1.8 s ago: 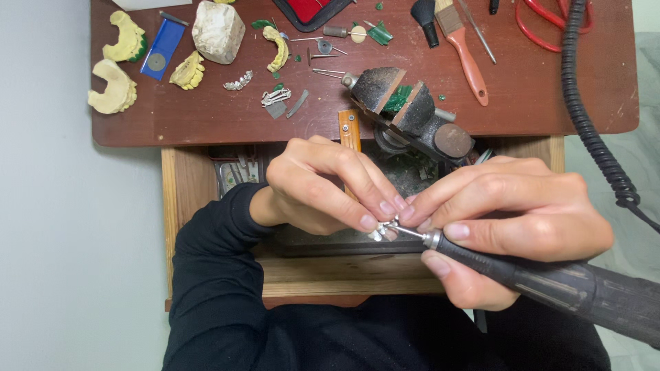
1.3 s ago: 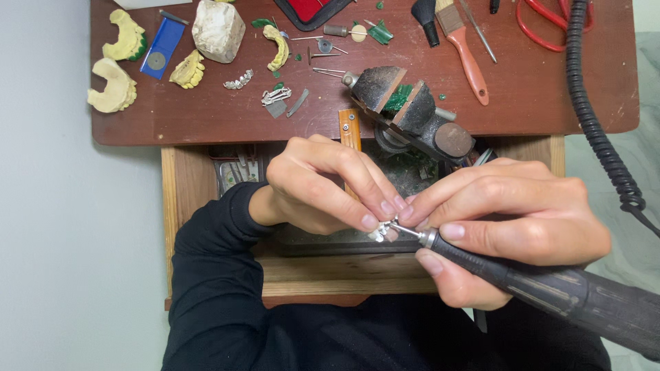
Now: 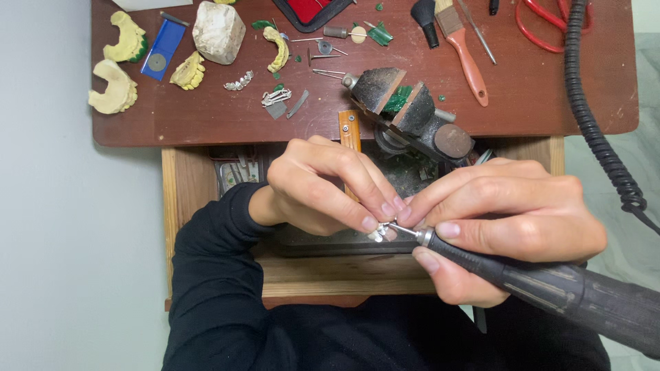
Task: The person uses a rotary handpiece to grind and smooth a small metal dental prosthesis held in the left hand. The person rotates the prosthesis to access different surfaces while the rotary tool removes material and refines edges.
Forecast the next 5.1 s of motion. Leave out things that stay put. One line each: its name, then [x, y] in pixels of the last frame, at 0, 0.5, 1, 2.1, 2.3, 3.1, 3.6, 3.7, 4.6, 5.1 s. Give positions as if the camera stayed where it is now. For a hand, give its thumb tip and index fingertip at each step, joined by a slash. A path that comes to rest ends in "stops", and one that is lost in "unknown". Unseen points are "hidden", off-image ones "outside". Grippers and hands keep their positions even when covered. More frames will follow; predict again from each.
black rotary handpiece with coiled cord: [544, 285] [545, 285] [556, 282] [547, 284] [555, 279] [550, 286] [561, 289] [557, 286] [550, 286] [560, 275]
left hand: [374, 218]/[376, 225] [375, 218]/[377, 225] [375, 222]/[376, 229] [377, 223]/[377, 232] [375, 222]/[375, 231] [376, 224]/[376, 233] [384, 226]/[378, 214] [383, 227]/[378, 212] [384, 220]/[380, 218] [385, 225]/[382, 217]
right hand: [421, 248]/[446, 235] [422, 246]/[448, 234] [432, 253]/[462, 234] [418, 251]/[446, 236] [434, 252]/[463, 236] [422, 253]/[450, 238] [441, 247]/[474, 234] [437, 246]/[470, 232] [429, 237]/[454, 231] [439, 243]/[475, 227]

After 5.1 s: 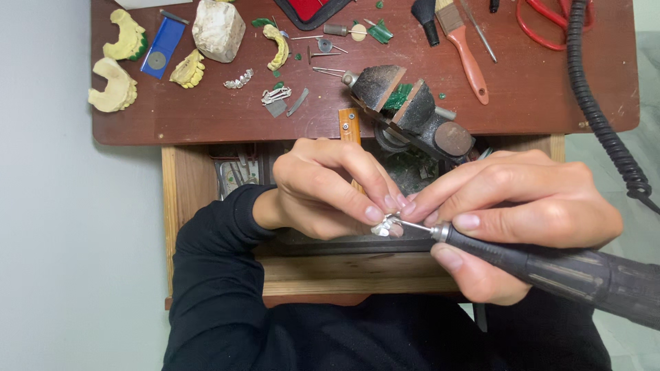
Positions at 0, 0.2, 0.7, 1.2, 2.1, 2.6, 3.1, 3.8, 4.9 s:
black rotary handpiece with coiled cord: [559, 273] [552, 272] [551, 274] [562, 267] [555, 267] [557, 267] [559, 264] [553, 270] [564, 255]
left hand: [384, 224]/[380, 216] [384, 229]/[378, 217] [384, 229]/[380, 218] [389, 238]/[380, 216] [386, 244]/[380, 219] [387, 243]/[382, 218] [386, 245]/[380, 218] [390, 243]/[383, 222] [379, 229]/[382, 199]
right hand: [438, 242]/[473, 225] [432, 243]/[463, 224] [429, 243]/[461, 225] [443, 237]/[479, 223] [431, 241]/[462, 226] [432, 241]/[463, 226] [433, 242]/[467, 225] [430, 238]/[457, 226] [444, 239]/[471, 222]

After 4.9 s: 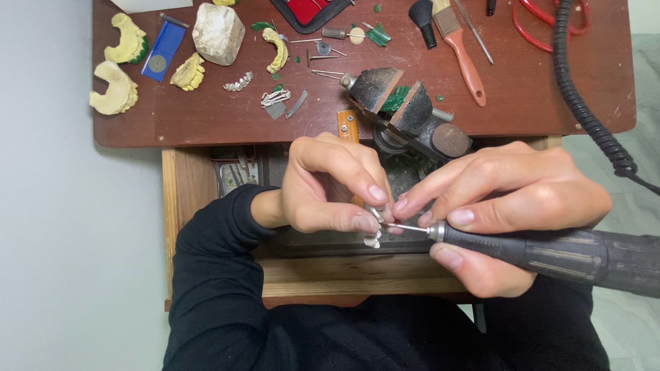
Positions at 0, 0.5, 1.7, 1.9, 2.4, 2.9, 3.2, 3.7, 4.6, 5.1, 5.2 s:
black rotary handpiece with coiled cord: [559, 255] [547, 253] [559, 248] [555, 249] [550, 255] [557, 256] [550, 258] [547, 261] [547, 258] [546, 262] [542, 261]
right hand: [441, 240]/[468, 222] [422, 234]/[450, 219] [446, 230]/[467, 216] [434, 233]/[461, 216] [427, 235]/[454, 219] [433, 234]/[467, 220] [426, 236]/[460, 220] [424, 237]/[453, 222] [423, 237]/[452, 222] [421, 234]/[449, 222] [417, 235]/[444, 220]

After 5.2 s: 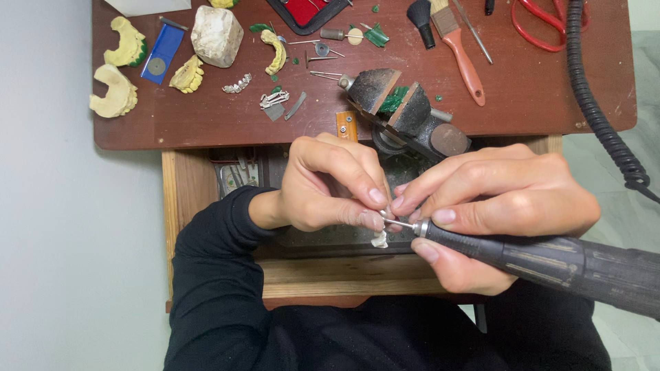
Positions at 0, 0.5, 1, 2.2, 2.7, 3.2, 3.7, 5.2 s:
small silver dental prosthesis: [383, 231] [377, 229] [381, 229] [379, 226] [382, 223] [383, 217] [381, 225] [387, 231]
black rotary handpiece with coiled cord: [540, 261] [553, 269] [537, 288] [537, 288] [535, 286] [550, 306] [539, 305] [545, 296]
left hand: [381, 230]/[378, 201] [380, 223]/[380, 199] [381, 227]/[379, 202] [381, 221]/[381, 197] [384, 217]/[380, 192] [375, 224]/[372, 207] [374, 223]/[374, 217] [375, 226]/[377, 224]
right hand: [415, 236]/[443, 220] [430, 243]/[462, 224] [412, 240]/[443, 233] [414, 239]/[444, 231] [409, 233]/[446, 229] [434, 251]/[470, 243] [417, 252]/[449, 241] [429, 245]/[455, 238]

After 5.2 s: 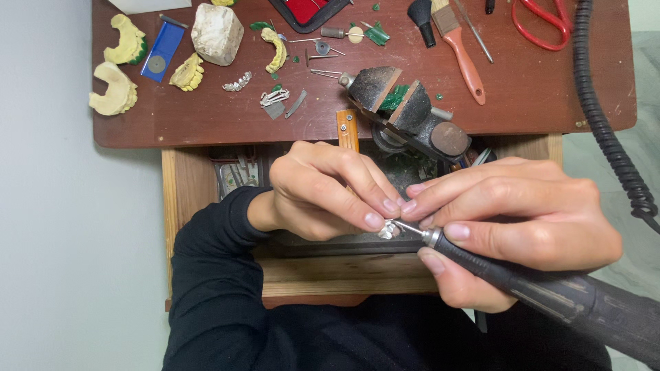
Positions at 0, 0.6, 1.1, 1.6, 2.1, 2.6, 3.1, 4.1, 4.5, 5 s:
small silver dental prosthesis: [389, 229] [390, 227] [390, 230] [392, 228] [391, 230] [391, 228] [390, 223] [377, 227] [376, 231] [377, 232]
black rotary handpiece with coiled cord: [547, 294] [547, 291] [557, 291] [551, 289] [558, 282] [553, 292] [571, 280] [548, 294] [541, 296] [539, 295]
right hand: [431, 243]/[457, 236] [432, 241]/[457, 235] [442, 251]/[466, 236] [436, 240]/[462, 233] [437, 249]/[464, 232] [441, 245]/[467, 235] [460, 245]/[490, 228] [429, 249]/[462, 239] [414, 251]/[449, 242] [415, 250]/[450, 241]

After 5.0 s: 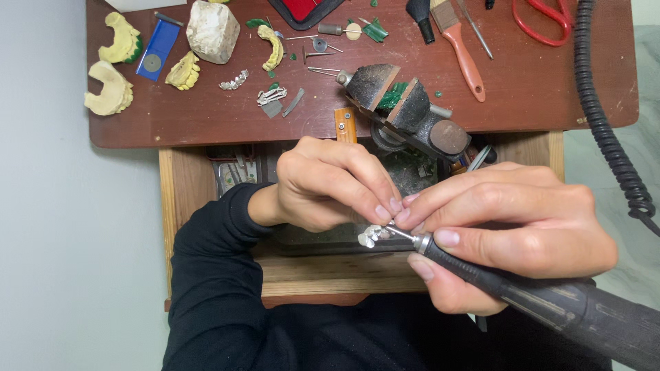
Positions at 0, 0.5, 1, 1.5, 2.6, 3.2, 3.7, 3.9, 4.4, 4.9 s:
small silver dental prosthesis: [374, 233] [376, 230] [378, 229] [379, 230] [376, 230] [266, 166] [348, 150] [356, 161] [365, 174] [368, 178]
black rotary handpiece with coiled cord: [538, 298] [541, 298] [553, 296] [545, 293] [566, 310] [371, 319] [544, 151] [537, 154] [528, 204] [518, 217]
left hand: [375, 220]/[386, 215] [380, 222]/[387, 213] [382, 231]/[383, 213] [384, 227]/[385, 212] [376, 218]/[374, 218] [281, 169]/[257, 160] [358, 142]/[342, 128] [357, 152]/[353, 154] [358, 158]/[361, 165] [357, 162]/[365, 170]
right hand: [413, 252]/[448, 242] [413, 246]/[446, 239] [434, 251]/[470, 238] [425, 245]/[454, 233] [458, 275]/[487, 258] [369, 294]/[409, 305] [419, 158]/[448, 128] [415, 167]/[436, 143] [415, 182]/[445, 164] [396, 182]/[431, 172]

